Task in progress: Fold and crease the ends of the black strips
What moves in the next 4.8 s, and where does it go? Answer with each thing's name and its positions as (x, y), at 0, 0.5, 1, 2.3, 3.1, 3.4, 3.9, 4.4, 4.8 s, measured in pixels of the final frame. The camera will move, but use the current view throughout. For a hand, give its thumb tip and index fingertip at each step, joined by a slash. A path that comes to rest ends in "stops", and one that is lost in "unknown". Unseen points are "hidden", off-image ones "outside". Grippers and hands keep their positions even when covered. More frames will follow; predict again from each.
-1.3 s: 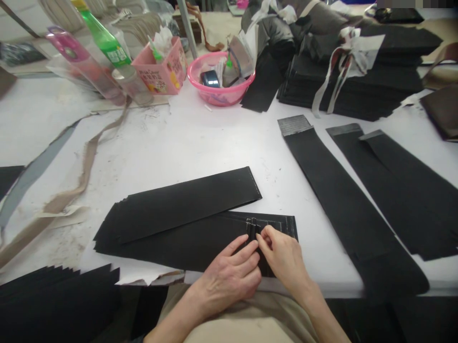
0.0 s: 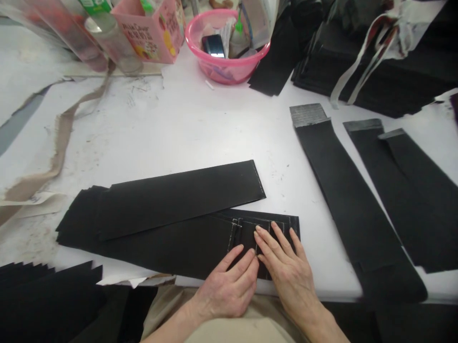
fanned stack of black strips: (193, 246) (194, 249) (189, 249) (189, 251) (202, 253) (201, 244) (199, 245) (196, 247) (199, 250)
left hand: (254, 281)/(260, 269) (253, 285)/(258, 274) (254, 284)/(258, 272) (259, 247)/(265, 237) (227, 244)/(239, 238) (231, 282)/(231, 248) (219, 283)/(231, 248) (203, 271)/(219, 253) (172, 263)/(184, 247)
right hand: (263, 251)/(255, 232) (262, 228)/(259, 212) (260, 236)/(263, 222) (268, 280)/(255, 266) (265, 290)/(253, 280) (247, 265)/(243, 258) (232, 261)/(235, 273) (236, 264)/(240, 274) (248, 262)/(250, 274)

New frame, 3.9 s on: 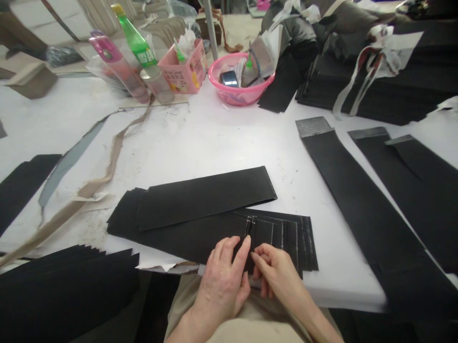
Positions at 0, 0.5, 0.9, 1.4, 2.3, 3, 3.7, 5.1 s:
left hand: (239, 271)/(249, 238) (226, 254)/(240, 237) (204, 240)/(215, 224) (250, 259)/(260, 248) (262, 271)/(268, 254) (266, 272)/(269, 259) (267, 273)/(270, 258) (265, 288)/(267, 283)
right hand: (249, 251)/(253, 264) (253, 254)/(257, 265) (264, 254)/(267, 266) (268, 257)/(271, 262) (275, 246)/(261, 232) (281, 227)/(265, 212) (270, 217)/(268, 223) (268, 216)/(267, 219)

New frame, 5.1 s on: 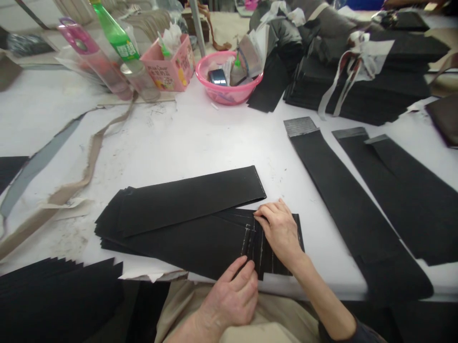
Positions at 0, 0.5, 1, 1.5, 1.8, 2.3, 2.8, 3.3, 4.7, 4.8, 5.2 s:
left hand: (256, 288)/(258, 283) (251, 287)/(254, 284) (250, 281)/(251, 267) (226, 259)/(234, 252) (251, 274)/(259, 259) (254, 276)/(258, 263) (256, 274)/(258, 262) (256, 273)/(258, 260) (254, 277)/(258, 261) (253, 279)/(257, 264) (250, 283)/(255, 276)
right hand: (258, 215)/(257, 218) (253, 242)/(258, 258) (249, 243)/(256, 256) (256, 239)/(261, 252) (258, 242)/(262, 246) (267, 251)/(255, 237) (262, 246)/(252, 236) (259, 228)/(259, 236) (259, 225)/(261, 230) (259, 224)/(261, 229) (259, 240)/(257, 231)

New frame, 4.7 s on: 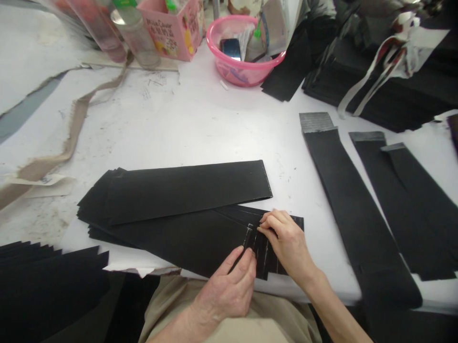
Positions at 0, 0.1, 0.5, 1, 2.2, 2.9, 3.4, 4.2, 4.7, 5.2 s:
fanned stack of black strips: (204, 240) (204, 241) (204, 242) (204, 243) (212, 243) (211, 244) (210, 241) (211, 243) (214, 240) (214, 241)
left hand: (254, 281)/(257, 264) (253, 284)/(257, 268) (249, 288)/(254, 279) (251, 289)/(255, 280) (249, 285)/(253, 284) (251, 284)/(255, 285) (233, 271)/(235, 279) (265, 297)/(272, 274) (262, 247)/(269, 238) (260, 246)/(267, 237)
right hand: (263, 227)/(265, 233) (262, 226)/(265, 232) (262, 243)/(261, 234) (264, 237)/(264, 237) (282, 260)/(278, 260) (254, 257)/(259, 278) (261, 251)/(259, 261) (268, 264)/(263, 245) (270, 273)/(259, 253) (271, 290)/(257, 267)

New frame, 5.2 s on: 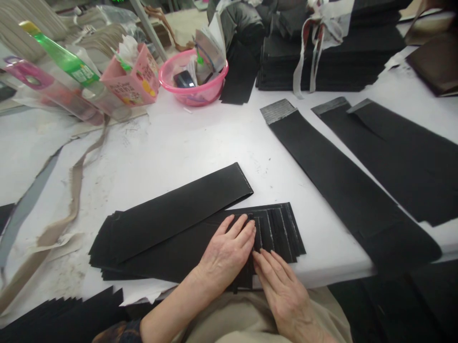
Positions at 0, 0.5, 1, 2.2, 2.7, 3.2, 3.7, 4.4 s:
fanned stack of black strips: (205, 250) (200, 259) (200, 251) (206, 258) (212, 256) (215, 260) (202, 257) (205, 261)
left hand: (250, 241)/(256, 232) (250, 242)/(257, 233) (249, 241)/(256, 230) (245, 232)/(257, 222) (247, 230)/(256, 224) (280, 241)/(285, 236) (282, 237)/(275, 241) (243, 236)/(247, 239)
right hand: (266, 281)/(252, 263) (266, 277)/(255, 264) (268, 270)/(252, 251) (274, 285)/(258, 268) (300, 266)/(292, 258) (298, 238)/(298, 243) (287, 242)/(291, 246) (281, 241)/(287, 253)

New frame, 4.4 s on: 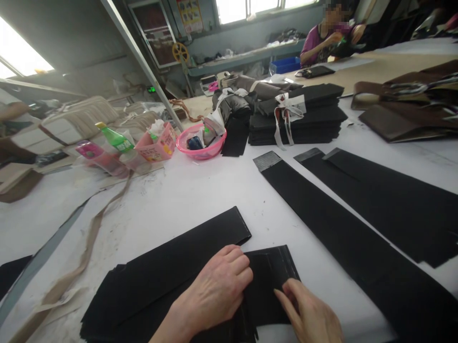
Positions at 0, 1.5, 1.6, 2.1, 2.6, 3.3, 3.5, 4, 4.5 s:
fanned stack of black strips: (204, 307) (197, 290) stops
aligned stack of black strips: (176, 265) (170, 253) (165, 254) (163, 255) (163, 256) (167, 262) (169, 263) (170, 261) (174, 258)
left hand: (240, 284)/(244, 287) (233, 211)/(235, 213) (236, 207)/(239, 209) (240, 204)/(245, 204) (241, 204)/(244, 204) (220, 230)/(221, 233) (217, 237)/(221, 235) (220, 252)/(225, 236) (237, 225)/(244, 214)
right hand: (278, 289)/(287, 305) (246, 231)/(246, 223) (245, 231)/(247, 224) (243, 230)/(248, 230) (244, 229)/(248, 229) (251, 231)/(244, 223) (252, 231)/(244, 225) (257, 233)/(243, 226) (261, 235)/(243, 226)

